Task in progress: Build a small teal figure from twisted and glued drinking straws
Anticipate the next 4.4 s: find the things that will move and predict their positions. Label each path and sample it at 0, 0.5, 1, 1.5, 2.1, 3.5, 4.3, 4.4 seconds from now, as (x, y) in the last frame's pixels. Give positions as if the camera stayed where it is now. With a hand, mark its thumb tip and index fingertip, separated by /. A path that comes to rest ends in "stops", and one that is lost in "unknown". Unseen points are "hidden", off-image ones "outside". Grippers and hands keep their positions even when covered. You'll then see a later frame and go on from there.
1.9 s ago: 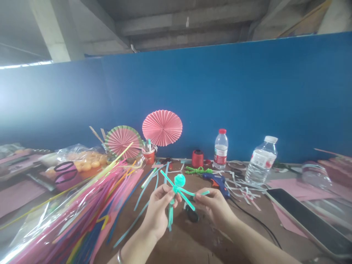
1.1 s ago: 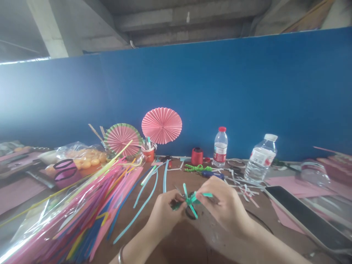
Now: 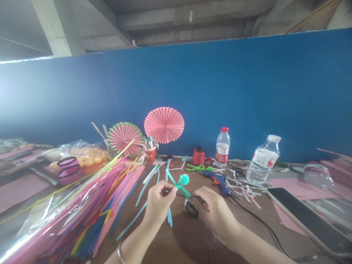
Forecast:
teal stick figure: (179, 186) (183, 210) (212, 256) (182, 186) (181, 188) (199, 218) (210, 229) (213, 239)
left hand: (175, 188)/(174, 193) (185, 215)/(191, 218) (203, 246)/(202, 249) (180, 189)/(177, 193) (181, 190)/(179, 194) (193, 217)/(194, 216) (198, 222)/(202, 236) unknown
right hand: (197, 198)/(194, 202) (194, 210)/(196, 217) (203, 214)/(205, 217) (193, 199)/(196, 209) (195, 197)/(192, 200) (199, 203)/(199, 211) (220, 222)/(212, 232) (219, 226)/(214, 235)

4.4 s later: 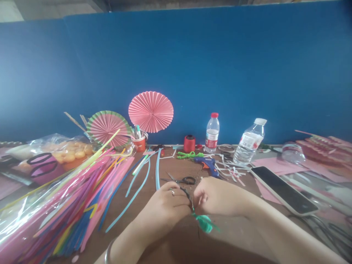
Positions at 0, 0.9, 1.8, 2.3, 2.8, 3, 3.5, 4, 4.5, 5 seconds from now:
teal stick figure: (201, 221) (196, 212) (203, 222) (198, 214) (189, 204) (184, 191) (177, 185) (176, 187) (178, 181) (181, 179)
right hand: (207, 208)/(202, 217) (207, 209)/(200, 215) (203, 214)/(200, 215) (195, 212)/(191, 209) (189, 203)/(188, 202) (186, 192)/(186, 193) (183, 189)/(179, 192) (184, 190)/(181, 193) (186, 186)/(184, 181) (188, 175)/(188, 169)

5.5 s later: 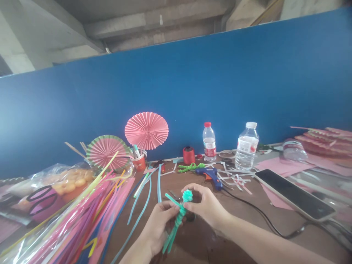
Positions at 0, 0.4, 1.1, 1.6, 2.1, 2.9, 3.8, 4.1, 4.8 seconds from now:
teal stick figure: (182, 209) (183, 210) (181, 208) (177, 201) (177, 215) (177, 235) (164, 196) stops
left hand: (180, 206)/(179, 209) (182, 208)/(185, 215) (180, 209)/(184, 213) (177, 206)/(178, 200) (170, 203)/(176, 208) (182, 226)/(181, 227) (161, 195)/(161, 192) stops
right hand: (187, 205)/(184, 194) (188, 206)/(184, 195) (190, 202)/(187, 186) (183, 211)/(182, 207) (190, 216)/(184, 219) (189, 229)/(180, 230) (213, 180)/(214, 180) (216, 180)/(215, 177) (210, 180)/(207, 180)

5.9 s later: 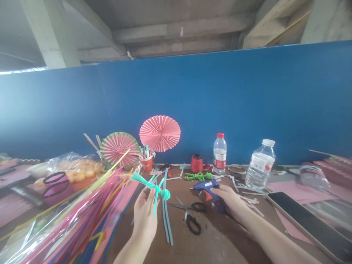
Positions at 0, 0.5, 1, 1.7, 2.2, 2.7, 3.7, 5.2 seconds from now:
teal stick figure: (156, 189) (161, 192) (162, 192) (166, 194) (168, 194) (173, 198) (175, 201) (176, 203)
blue hot glue gun: (211, 189) (211, 189) (213, 180) (215, 182) (213, 182) (207, 199) (204, 202) (204, 202)
left hand: (156, 190)/(156, 188) (161, 192)/(160, 187) (162, 192)/(162, 189) (164, 194)/(165, 192) (166, 194)/(166, 192) (171, 196)/(170, 193) (174, 199)/(175, 194) (176, 200)/(177, 196)
right hand: (212, 190)/(209, 190) (218, 198)/(216, 189) (218, 187)/(214, 188) (211, 192)/(213, 190) (218, 180)/(210, 187) (206, 199)/(203, 212) (206, 200)/(205, 218) (205, 198)/(212, 219)

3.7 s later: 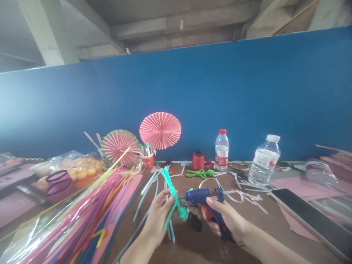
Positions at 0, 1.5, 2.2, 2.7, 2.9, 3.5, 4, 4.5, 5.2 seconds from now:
teal stick figure: (175, 199) (177, 201) (176, 200) (173, 194) (171, 193) (189, 206) (194, 209) (195, 211) (193, 208)
blue hot glue gun: (206, 200) (206, 200) (206, 200) (214, 191) (213, 185) (215, 193) stops
left hand: (174, 197)/(175, 192) (176, 198)/(178, 194) (175, 196)/(177, 192) (171, 193)/(171, 191) (169, 192)/(169, 189) (188, 206)/(189, 203) (186, 209)/(188, 205) (192, 211)/(193, 210) (186, 206)/(186, 203)
right hand: (208, 198)/(207, 216) (207, 196)/(214, 217) (207, 197)/(206, 215) (210, 192)/(208, 198) (216, 190)/(215, 184) (195, 213)/(193, 211) (197, 215)/(196, 215) (201, 216)/(199, 214) (197, 213)/(196, 213)

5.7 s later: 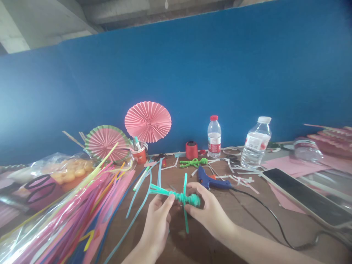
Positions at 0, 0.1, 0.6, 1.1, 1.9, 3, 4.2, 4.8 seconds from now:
teal stick figure: (181, 197) (182, 198) (183, 199) (184, 201) (184, 196) (155, 172) (121, 164) (145, 170)
light blue pipe-cleaner straw: (159, 178) (159, 178) (159, 178) (159, 178) (159, 178) (159, 178) (147, 207) (165, 189)
left hand: (174, 196)/(175, 194) (175, 196)/(176, 194) (183, 202)/(181, 194) (185, 202)/(184, 196) (151, 185)/(152, 183) (157, 187)/(156, 186) (127, 176)/(125, 176) (153, 182)/(148, 172)
right hand: (190, 206)/(186, 189) (189, 206)/(186, 190) (189, 205)/(190, 206) (189, 207)/(194, 210) (196, 197)/(193, 196) (193, 209)/(197, 220) (156, 226)/(161, 226) (175, 184)/(162, 185)

